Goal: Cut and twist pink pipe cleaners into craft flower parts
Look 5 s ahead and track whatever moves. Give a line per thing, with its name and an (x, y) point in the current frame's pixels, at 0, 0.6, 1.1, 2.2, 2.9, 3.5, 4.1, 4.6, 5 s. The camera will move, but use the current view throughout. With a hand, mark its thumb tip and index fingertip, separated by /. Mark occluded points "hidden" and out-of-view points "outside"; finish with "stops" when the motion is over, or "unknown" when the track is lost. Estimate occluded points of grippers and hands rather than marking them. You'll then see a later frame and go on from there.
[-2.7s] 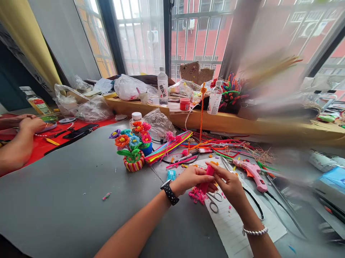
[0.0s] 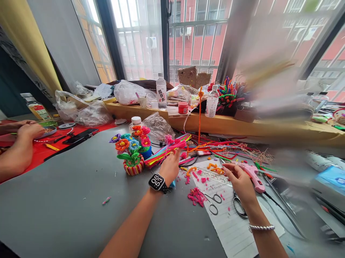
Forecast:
bundle of short pink pipe cleaners: (177, 150) (189, 150) (194, 153) (195, 155) (187, 153) (204, 174) (205, 177) (199, 171) (198, 170)
long pink pipe cleaner: (233, 165) (216, 168) (214, 169) (207, 175) (241, 170) (218, 178) (225, 172) (217, 163) (210, 171)
left hand: (174, 163)/(179, 147) (202, 171)/(191, 144) (207, 176)/(195, 148) (205, 179)/(196, 149) (199, 168)/(192, 149) (207, 177)/(211, 181) (209, 179)/(215, 183) (204, 169)/(208, 175) (203, 170)/(207, 174)
right hand: (224, 168)/(223, 166) (214, 168)/(211, 170) (210, 170)/(208, 173) (214, 169)/(210, 172) (243, 162)/(243, 165) (211, 174)/(207, 174) (212, 173)/(209, 165) (219, 169)/(211, 163) (216, 174)/(212, 173)

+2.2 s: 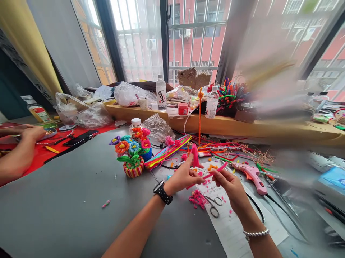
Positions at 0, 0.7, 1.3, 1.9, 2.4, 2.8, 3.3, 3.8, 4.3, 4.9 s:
bundle of short pink pipe cleaners: (195, 156) (188, 154) (204, 176) (206, 179) (200, 172) (199, 172) (202, 176) (203, 179) (203, 179) (201, 175)
long pink pipe cleaner: (208, 176) (242, 171) (219, 179) (226, 174) (218, 165) (211, 172) (208, 173) (210, 173) (209, 171) (210, 169)
left hand: (206, 181)/(197, 150) (199, 169)/(192, 150) (208, 178)/(212, 182) (210, 181)/(216, 185) (205, 170)/(209, 176) (204, 171)/(208, 176) (209, 177)/(212, 183) (212, 175)/(208, 187) (211, 177)/(209, 189) (202, 162)/(204, 169)
right hand: (215, 171)/(211, 173) (245, 163)/(245, 166) (212, 175)/(208, 176) (213, 175)/(210, 166) (220, 170)/(212, 164) (217, 175)/(213, 174) (212, 176)/(210, 175) (214, 175)/(211, 175) (214, 176)/(208, 169) (214, 174)/(209, 167)

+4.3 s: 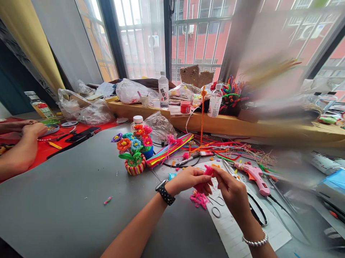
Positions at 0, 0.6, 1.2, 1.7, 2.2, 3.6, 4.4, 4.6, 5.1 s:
long pink pipe cleaner: (212, 171) (212, 169) (213, 172) (214, 179) (216, 186) hidden (215, 177) (216, 182) (213, 176)
left hand: (214, 177)/(211, 189) (204, 162)/(206, 168) (209, 170)/(208, 178) (207, 175)/(204, 183) (209, 181)/(204, 187) (206, 174)/(207, 174) (211, 178)/(210, 182) (213, 183)/(211, 187) (214, 178)/(209, 183)
right hand: (216, 176)/(210, 169) (217, 175)/(212, 167) (212, 176)/(209, 168) (213, 182)/(203, 169) (212, 183)/(205, 175) (214, 176)/(211, 175) (219, 179)/(217, 182) (218, 182)/(217, 188) (216, 178)/(214, 177)

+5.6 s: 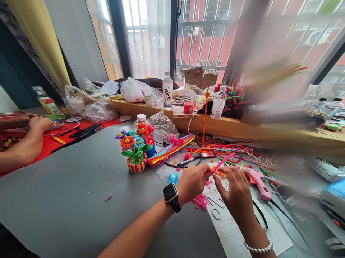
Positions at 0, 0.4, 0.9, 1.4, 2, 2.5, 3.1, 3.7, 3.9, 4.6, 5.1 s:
long pink pipe cleaner: (222, 163) (223, 163) (222, 162) (230, 167) (235, 172) (238, 175) (233, 174) (214, 172) stops
right hand: (217, 176)/(218, 171) (215, 177)/(214, 174) (213, 174)/(212, 177) (215, 175)/(212, 170) (215, 174)/(214, 171) (222, 171)/(218, 173) (220, 170)/(215, 176) stops

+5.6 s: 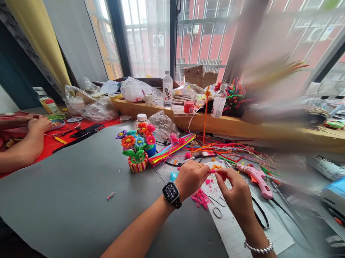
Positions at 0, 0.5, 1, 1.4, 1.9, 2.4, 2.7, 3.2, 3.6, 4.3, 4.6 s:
bundle of short pink pipe cleaners: hidden hidden (205, 175) (206, 176) (205, 176) (208, 174) (212, 172) (213, 174) hidden hidden hidden
long pink pipe cleaner: (213, 171) (213, 172) (211, 173) (211, 173) (211, 174) hidden hidden hidden (232, 198) stops
left hand: (210, 173)/(208, 174) (210, 174)/(209, 173) (210, 175)/(211, 177) (210, 176)/(209, 177) (210, 176)/(209, 180) (212, 172)/(211, 174) (210, 172)/(212, 172) (210, 172)/(213, 173) (213, 175)/(214, 176) (213, 176)/(216, 177) (211, 175)/(212, 177)
right hand: (217, 175)/(216, 174) (218, 176)/(213, 174) (215, 178)/(211, 174) (214, 177)/(210, 174) (214, 178)/(208, 174) (217, 176)/(212, 170) (216, 175)/(211, 175) (216, 176)/(210, 173) (216, 176)/(209, 177) stops

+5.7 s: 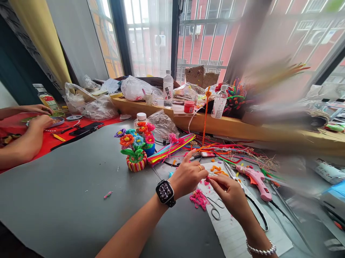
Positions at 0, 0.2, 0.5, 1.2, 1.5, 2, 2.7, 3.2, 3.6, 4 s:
bundle of short pink pipe cleaners: (206, 179) (206, 179) (203, 178) (208, 174) (208, 175) (210, 162) (216, 171) (218, 176) (213, 174) (212, 174)
long pink pipe cleaner: hidden hidden hidden hidden hidden hidden (193, 218) (190, 211) (186, 210) (183, 208)
left hand: (203, 173)/(205, 178) (203, 175)/(204, 178) (203, 176)/(203, 179) (208, 177)/(209, 170) (208, 174)/(207, 175) (205, 166)/(201, 148) (219, 180)/(215, 187) (220, 189)/(214, 191) (217, 182)/(212, 190) (215, 182)/(213, 190)
right hand: (210, 179)/(205, 182) (210, 180)/(206, 182) (208, 181)/(205, 180) (215, 174)/(209, 180) (213, 177)/(209, 181) (219, 175)/(216, 177) (220, 173)/(219, 183) (217, 174)/(218, 180) (218, 176)/(217, 181) (217, 179)/(219, 182)

